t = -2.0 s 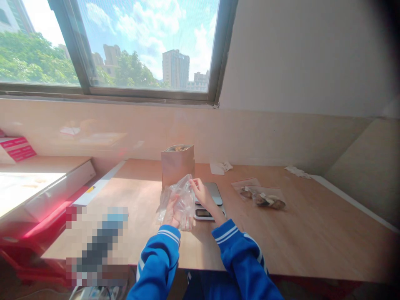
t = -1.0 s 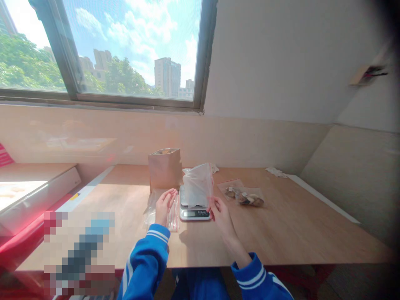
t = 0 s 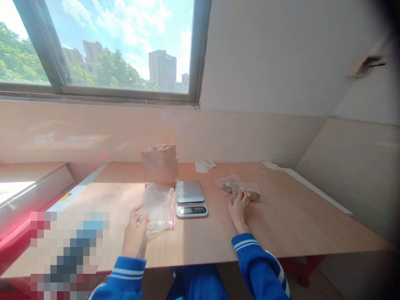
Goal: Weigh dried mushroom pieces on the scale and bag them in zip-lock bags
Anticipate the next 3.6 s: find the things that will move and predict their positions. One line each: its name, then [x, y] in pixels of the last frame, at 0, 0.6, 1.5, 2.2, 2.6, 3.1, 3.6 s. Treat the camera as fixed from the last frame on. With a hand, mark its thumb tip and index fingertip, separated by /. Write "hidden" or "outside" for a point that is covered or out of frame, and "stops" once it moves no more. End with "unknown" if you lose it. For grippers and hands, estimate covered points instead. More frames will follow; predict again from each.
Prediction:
clear zip-lock bag: [157, 208] [158, 208] [151, 214] stops
clear zip-lock bag: [246, 192] [247, 192] [243, 194] [193, 202] [180, 195] [179, 198] [179, 204]
handful of dried mushroom pieces: [248, 195] [248, 196] [246, 198] [194, 210] hidden hidden hidden
left hand: [148, 213]/[144, 206] [166, 215]/[167, 204] [169, 208]/[170, 200] [189, 201]/[186, 198] [182, 195]/[178, 199] [184, 197]/[180, 201] [178, 197]/[176, 208]
right hand: [233, 198]/[238, 190] [236, 200]/[241, 196] [236, 197]/[235, 198] [207, 192]/[207, 191] [184, 203]/[185, 208] [186, 199]/[182, 209] [189, 199]/[191, 210]

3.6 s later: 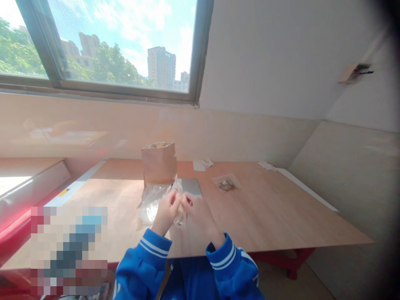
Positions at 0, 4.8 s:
right hand: [187, 195]/[189, 205] [166, 204]/[170, 208]

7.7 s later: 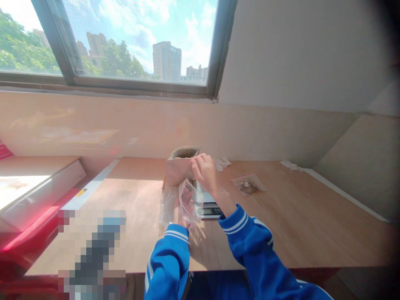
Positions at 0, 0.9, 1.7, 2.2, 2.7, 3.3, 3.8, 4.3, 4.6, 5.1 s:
clear zip-lock bag: hidden [225, 211] [195, 206] [186, 217] stops
clear zip-lock bag: [248, 185] [248, 185] [248, 185] [248, 185] [247, 186] [256, 202] [235, 238] [208, 228] [213, 226] [212, 229]
handful of dried mushroom pieces: [248, 187] [248, 187] [248, 187] [248, 187] [247, 187] [256, 202] [237, 242] hidden hidden hidden
right hand: [191, 163]/[189, 166] [231, 195]/[226, 194] [211, 214]/[206, 213] [244, 195]/[243, 190] [250, 192]/[248, 192] [272, 198]/[270, 200] [258, 223]/[249, 225] [216, 232]/[215, 241] [216, 232]/[213, 241] [216, 233]/[212, 242]

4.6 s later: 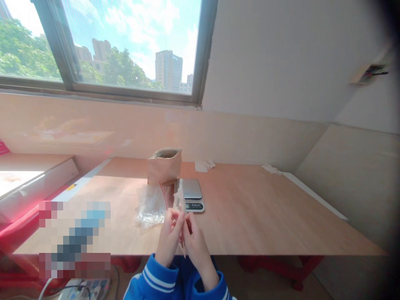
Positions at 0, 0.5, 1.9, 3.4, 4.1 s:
clear zip-lock bag: [180, 214] [180, 216] [179, 223] [181, 227] [170, 219]
handful of dried mushroom pieces: hidden hidden [178, 228] [178, 234] [196, 208]
left hand: [184, 213]/[181, 221] [184, 217]/[182, 229] [167, 216]/[181, 210] [177, 221]/[177, 213] [162, 219]/[172, 213]
right hand: [182, 219]/[180, 227] [183, 220]/[179, 229] [200, 214]/[191, 222] [177, 235]/[186, 213] [203, 212]/[208, 206]

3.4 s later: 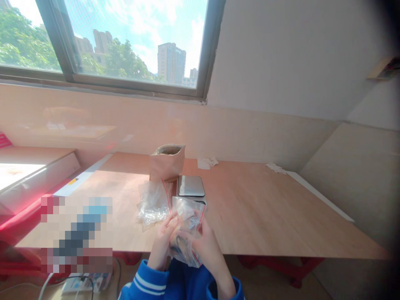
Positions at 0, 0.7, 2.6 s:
clear zip-lock bag: [186, 228] [174, 218] hidden
handful of dried mushroom pieces: [184, 236] [206, 210] [174, 148]
left hand: [180, 219]/[180, 210] [163, 215]/[174, 210] unknown
right hand: [180, 233]/[188, 210] [207, 210]/[212, 205] [170, 149]/[172, 144]

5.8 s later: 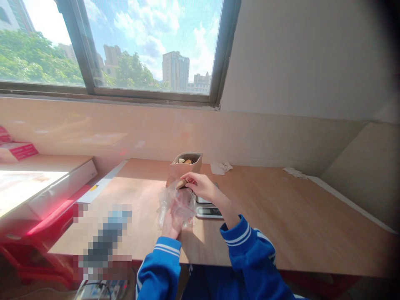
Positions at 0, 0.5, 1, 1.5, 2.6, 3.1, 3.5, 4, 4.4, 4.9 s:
clear zip-lock bag: [181, 205] [182, 204] [181, 202] [180, 203] [185, 204] [194, 204] [184, 204] [195, 207] [178, 207] [177, 204]
small bunch of dried mushroom pieces: [181, 183] [190, 156] hidden hidden hidden hidden hidden hidden hidden hidden
left hand: [176, 199]/[183, 193] [176, 201]/[179, 196] [176, 202]/[179, 198] [176, 201]/[181, 196] [183, 204]/[179, 196] [181, 200]/[184, 196] [174, 201]/[178, 197] [189, 201]/[187, 200] [169, 194]/[157, 185] [183, 208]/[182, 201]
right hand: [187, 183]/[181, 181] [195, 157]/[188, 154] [191, 161]/[184, 158] [187, 161]/[182, 161] [193, 182]/[194, 183] [201, 181]/[201, 182] [194, 211]/[197, 205] [215, 213]/[212, 211] [222, 217]/[215, 208] [221, 217]/[215, 210]

